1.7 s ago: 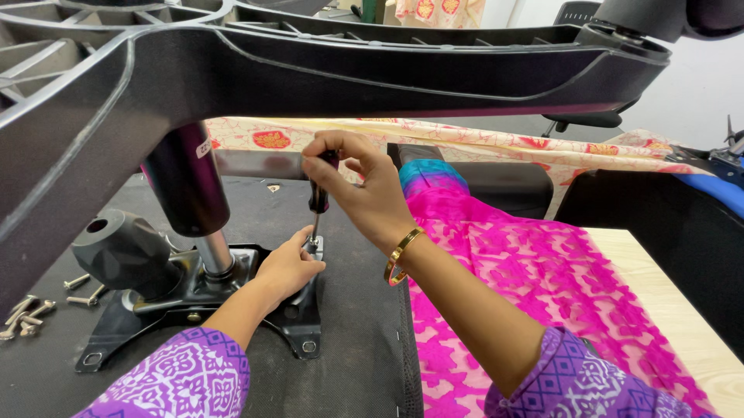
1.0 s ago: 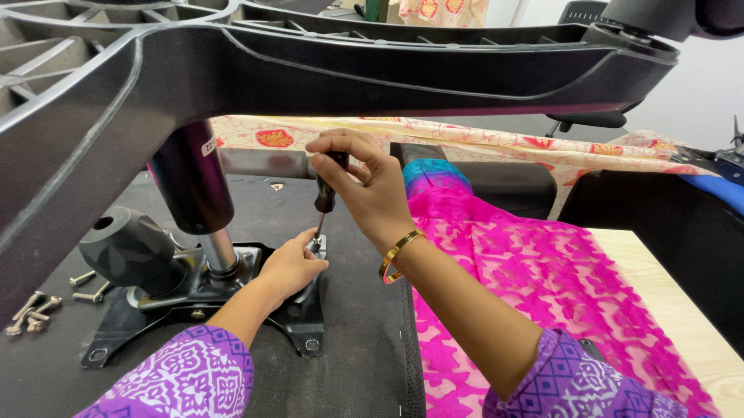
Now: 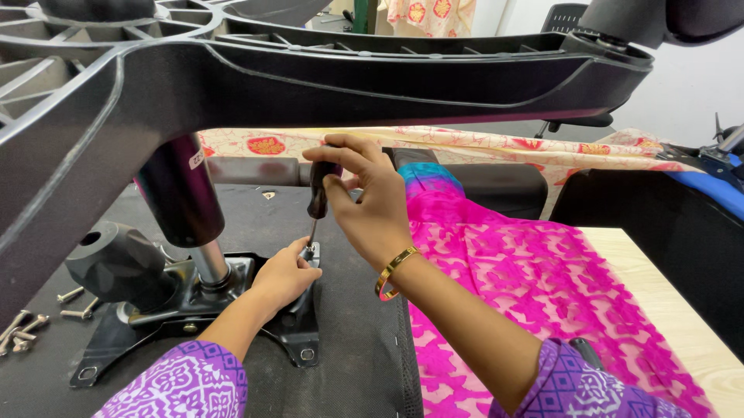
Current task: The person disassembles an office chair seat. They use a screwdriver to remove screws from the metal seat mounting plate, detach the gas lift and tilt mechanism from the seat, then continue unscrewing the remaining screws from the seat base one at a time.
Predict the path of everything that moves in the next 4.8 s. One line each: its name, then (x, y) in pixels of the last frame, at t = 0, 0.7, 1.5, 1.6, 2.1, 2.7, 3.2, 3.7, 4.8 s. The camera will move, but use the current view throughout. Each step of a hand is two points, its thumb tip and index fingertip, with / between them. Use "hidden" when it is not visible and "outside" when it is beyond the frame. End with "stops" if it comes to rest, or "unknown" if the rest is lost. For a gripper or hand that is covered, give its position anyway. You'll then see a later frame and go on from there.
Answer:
left hand: (317, 275)/(306, 236) (308, 260)/(303, 242) stops
right hand: (329, 177)/(309, 152) (309, 177)/(298, 142) (314, 169)/(336, 162) (321, 166)/(337, 154) (311, 167)/(316, 143) (315, 176)/(326, 166) (315, 181)/(301, 154) (311, 169)/(306, 151) (305, 184)/(305, 148)

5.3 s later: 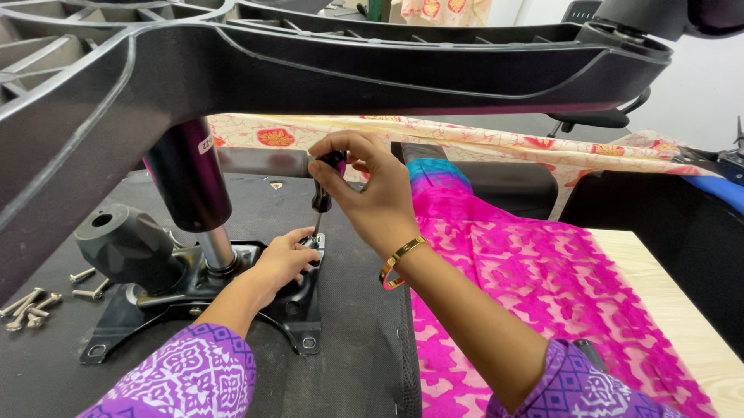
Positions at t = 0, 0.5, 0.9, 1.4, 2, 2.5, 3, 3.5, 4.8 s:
black-handled screwdriver: (322, 196) (321, 199) (324, 199) (339, 197) (342, 269) (327, 272) stops
left hand: (317, 257)/(311, 231) (317, 258)/(311, 232) (317, 257)/(312, 232) (316, 256)/(311, 232) (312, 254)/(308, 229) (307, 247)/(308, 228) (301, 240)/(313, 235) (314, 234)/(302, 234) (314, 232)/(306, 232)
right hand: (315, 169)/(317, 157) (317, 178)/(318, 167) (322, 171)/(321, 151) (348, 181)/(356, 147) (326, 318)/(334, 297) (307, 338)/(318, 311) stops

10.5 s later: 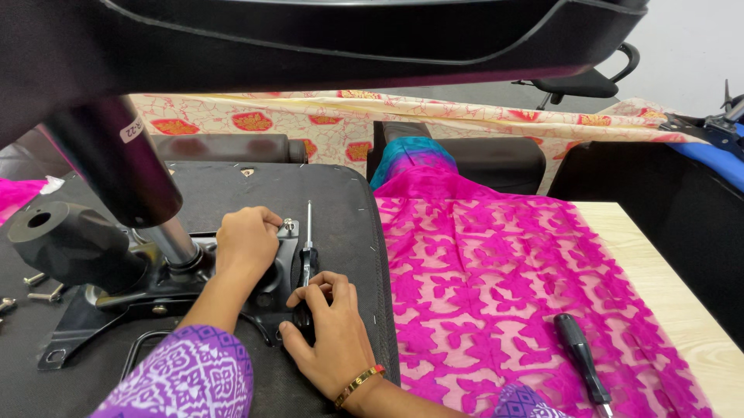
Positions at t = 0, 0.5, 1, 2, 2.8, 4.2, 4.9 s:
left hand: (273, 224)/(281, 221) (311, 309)/(288, 283) (311, 313)/(292, 284) (311, 311)/(293, 284) (312, 312)/(294, 285) (303, 312)/(292, 286) (304, 311)/(291, 285)
right hand: (285, 329)/(296, 305) (284, 236)/(296, 217) (278, 228)/(288, 225) (280, 229)/(282, 225) (292, 232)/(274, 220) (292, 232)/(271, 214) (291, 231)/(269, 213)

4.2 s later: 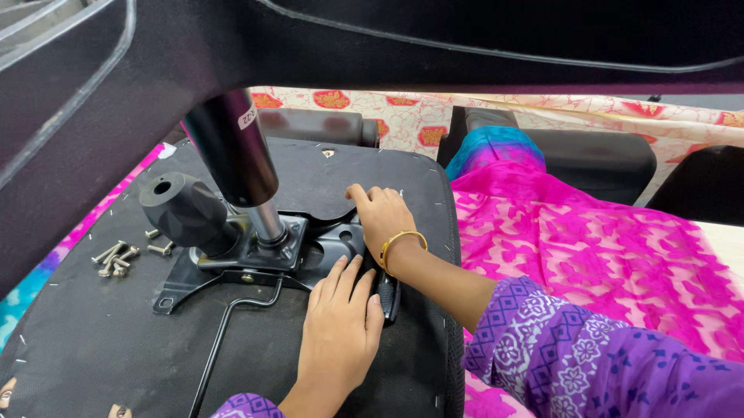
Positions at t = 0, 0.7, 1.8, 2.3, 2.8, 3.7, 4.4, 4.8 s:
right hand: (369, 216)/(352, 196) (368, 215)/(351, 195) (356, 215)/(352, 180) (360, 216)/(358, 176) (362, 211)/(358, 185) (368, 217)/(348, 193) (360, 216)/(352, 190) (367, 210)/(345, 186)

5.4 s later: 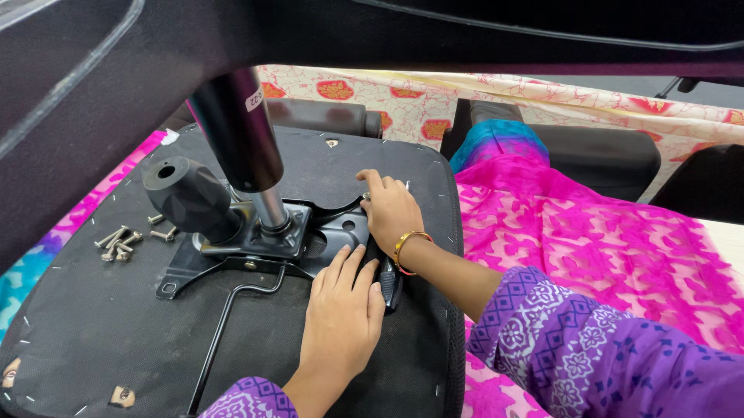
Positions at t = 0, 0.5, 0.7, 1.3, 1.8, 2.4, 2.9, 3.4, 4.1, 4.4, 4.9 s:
silver screw: (365, 196) (364, 198) (365, 199) hidden hidden (343, 217) (342, 248) (353, 251) (330, 254) (320, 255) (302, 257)
left hand: (377, 285)/(370, 259) (381, 287)/(370, 261) (380, 287)/(369, 261) (378, 286)/(370, 260) (382, 287)/(369, 260) (378, 287)/(367, 254) (369, 297)/(350, 247) (360, 273)/(347, 249) (361, 274)/(347, 250) (361, 277)/(357, 261) (302, 263)/(306, 251)
right hand: (362, 202)/(362, 177) (375, 206)/(354, 174) (362, 206)/(359, 176) (369, 206)/(349, 190) (361, 202)/(342, 188) (338, 229)/(338, 208) (356, 244)/(352, 227) (354, 255)/(352, 237) (351, 261)/(352, 242) (363, 267)/(369, 238) (347, 286)/(355, 269)

